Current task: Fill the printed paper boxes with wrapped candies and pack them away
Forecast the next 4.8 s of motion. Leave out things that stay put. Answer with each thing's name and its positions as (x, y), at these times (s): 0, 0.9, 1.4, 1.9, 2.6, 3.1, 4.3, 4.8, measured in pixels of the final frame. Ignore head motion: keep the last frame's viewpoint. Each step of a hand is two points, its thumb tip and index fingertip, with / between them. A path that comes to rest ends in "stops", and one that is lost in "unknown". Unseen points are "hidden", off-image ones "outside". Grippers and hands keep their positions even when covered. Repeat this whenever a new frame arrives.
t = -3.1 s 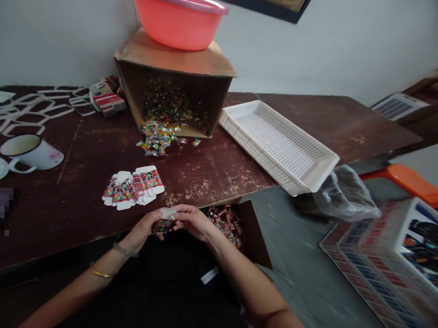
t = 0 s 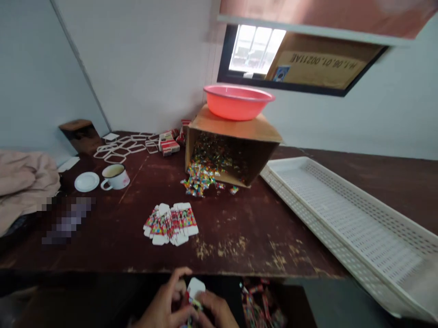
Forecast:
printed paper candy box: (193, 301) outside outside (158, 290) (190, 272) (195, 288) hidden hidden
left hand: (198, 310)/(196, 282) outside/(194, 326) outside/(193, 315) (166, 287)/(171, 274) (198, 285)/(198, 274) (200, 278)/(205, 282) (174, 246)/(178, 228) (194, 284)/(194, 279)

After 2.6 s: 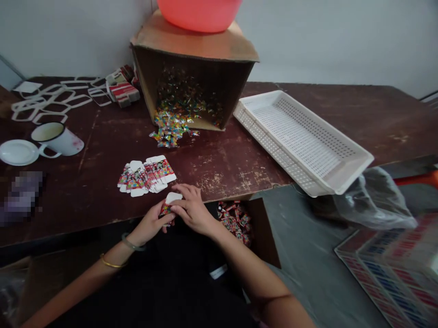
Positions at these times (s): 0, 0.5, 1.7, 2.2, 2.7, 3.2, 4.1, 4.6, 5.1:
printed paper candy box: (168, 207) (174, 216) hidden hidden hidden hidden hidden hidden hidden
printed paper candy box: hidden hidden hidden (165, 216) (179, 237) (182, 247) (174, 258) (174, 227) (174, 204)
left hand: (177, 213)/(177, 207) (178, 208)/(184, 210) (154, 193)/(154, 178) (174, 214)/(175, 211) (188, 240)/(183, 242) (180, 247)/(178, 233) (175, 253)/(184, 231) unknown
right hand: (172, 205)/(169, 205) (176, 212)/(172, 210) (164, 173)/(158, 166) (166, 218)/(164, 207) (185, 235)/(188, 233) (191, 237)/(189, 232) (179, 258)/(170, 248) (172, 148)/(170, 141) (195, 206)/(191, 199)

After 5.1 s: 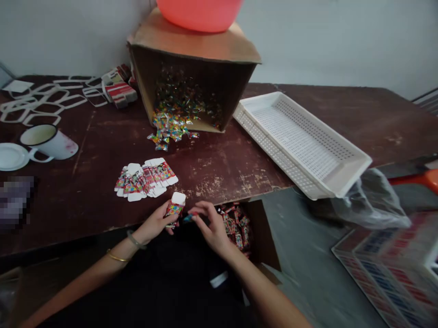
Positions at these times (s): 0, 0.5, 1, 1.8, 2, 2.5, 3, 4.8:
printed paper candy box: (174, 210) (172, 222) (176, 221) hidden hidden hidden hidden hidden
printed paper candy box: hidden hidden hidden hidden (173, 175) (173, 228) (179, 237) hidden
left hand: (181, 214)/(182, 204) (170, 209)/(181, 216) (176, 220)/(184, 215) (161, 197)/(163, 180) (163, 193)/(166, 181) (184, 226)/(181, 225) (183, 228)/(178, 223) unknown
right hand: (196, 213)/(192, 205) (182, 212)/(177, 204) (179, 215)/(172, 211) (172, 181)/(165, 175) (181, 192)/(175, 189) (176, 219)/(176, 214) (186, 229)/(185, 217) (186, 175)/(185, 162)

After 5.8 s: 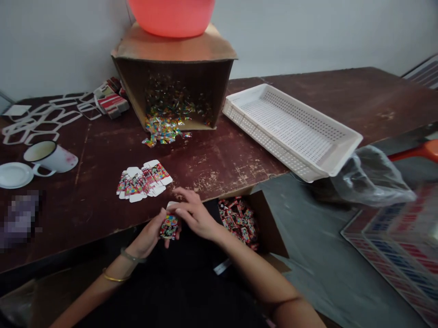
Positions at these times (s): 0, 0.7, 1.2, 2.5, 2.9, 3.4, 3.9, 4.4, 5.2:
printed paper candy box: (170, 224) (176, 218) hidden hidden hidden hidden hidden hidden hidden
printed paper candy box: hidden hidden hidden (162, 214) (168, 207) (180, 240) (173, 266) (163, 266) (157, 260)
printed paper candy box: hidden hidden hidden (180, 208) (177, 197) (171, 196) stops
left hand: (171, 210)/(182, 219) (177, 217)/(184, 212) (157, 193)/(157, 183) (172, 195)/(174, 201) (182, 214)/(183, 218) (180, 232)/(182, 240) (167, 255)/(171, 253) (161, 247)/(164, 250) (158, 257)/(162, 239)
right hand: (178, 209)/(173, 210) (177, 209)/(171, 206) (199, 191)/(192, 186) (180, 200)/(178, 204) (176, 207)/(175, 210) (187, 223)/(184, 222) (182, 249)/(178, 246) (166, 246)/(162, 246) (162, 257)/(155, 249)

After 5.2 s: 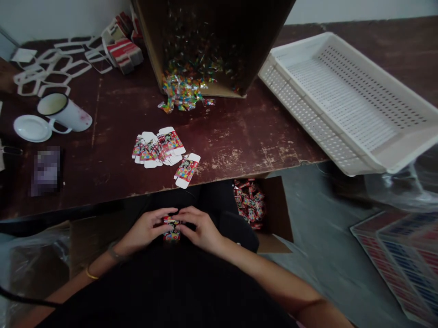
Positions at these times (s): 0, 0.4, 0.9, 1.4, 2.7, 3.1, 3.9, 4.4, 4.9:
printed paper candy box: (172, 229) (172, 226) (174, 227) (176, 227) (165, 191) (188, 165) (187, 197) (182, 193) (190, 192)
left hand: (173, 227)/(177, 211) (173, 222)/(173, 208) (175, 226)/(176, 211) (175, 225)/(176, 210) (167, 190)/(172, 186) (193, 168)/(193, 158) (187, 183)/(193, 195) (186, 184)/(193, 187) (195, 193)/(201, 189)
right hand: (177, 227)/(171, 220) (179, 216)/(178, 209) (180, 212)/(176, 215) (177, 211)/(173, 213) (205, 120)/(208, 109) (217, 182)/(210, 180) (189, 188)/(185, 194) (188, 189)/(179, 184) (195, 188)/(190, 181)

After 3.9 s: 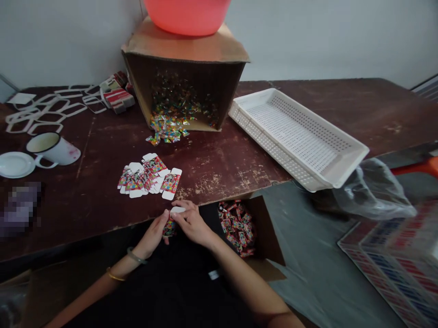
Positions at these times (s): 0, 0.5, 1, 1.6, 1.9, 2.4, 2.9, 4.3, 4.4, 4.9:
printed paper candy box: (170, 183) (170, 183) (170, 183) (174, 180) (183, 194) (179, 225) (187, 204) (187, 247) stops
left hand: (170, 210)/(177, 222) (170, 211)/(176, 214) (178, 220)/(184, 214) (155, 198)/(156, 195) (158, 209)/(164, 211) (184, 230)/(182, 231) (170, 190)/(162, 177) (181, 248)/(184, 241) (184, 254)/(186, 243) (180, 242)/(171, 224)
right hand: (172, 215)/(169, 221) (170, 216)/(163, 212) (178, 215)/(173, 208) (167, 215)/(171, 185) (177, 215)/(176, 203) (176, 223)/(174, 211) (187, 204)/(186, 200) (176, 238)/(173, 228) (173, 246)/(174, 238) (185, 234)/(185, 226)

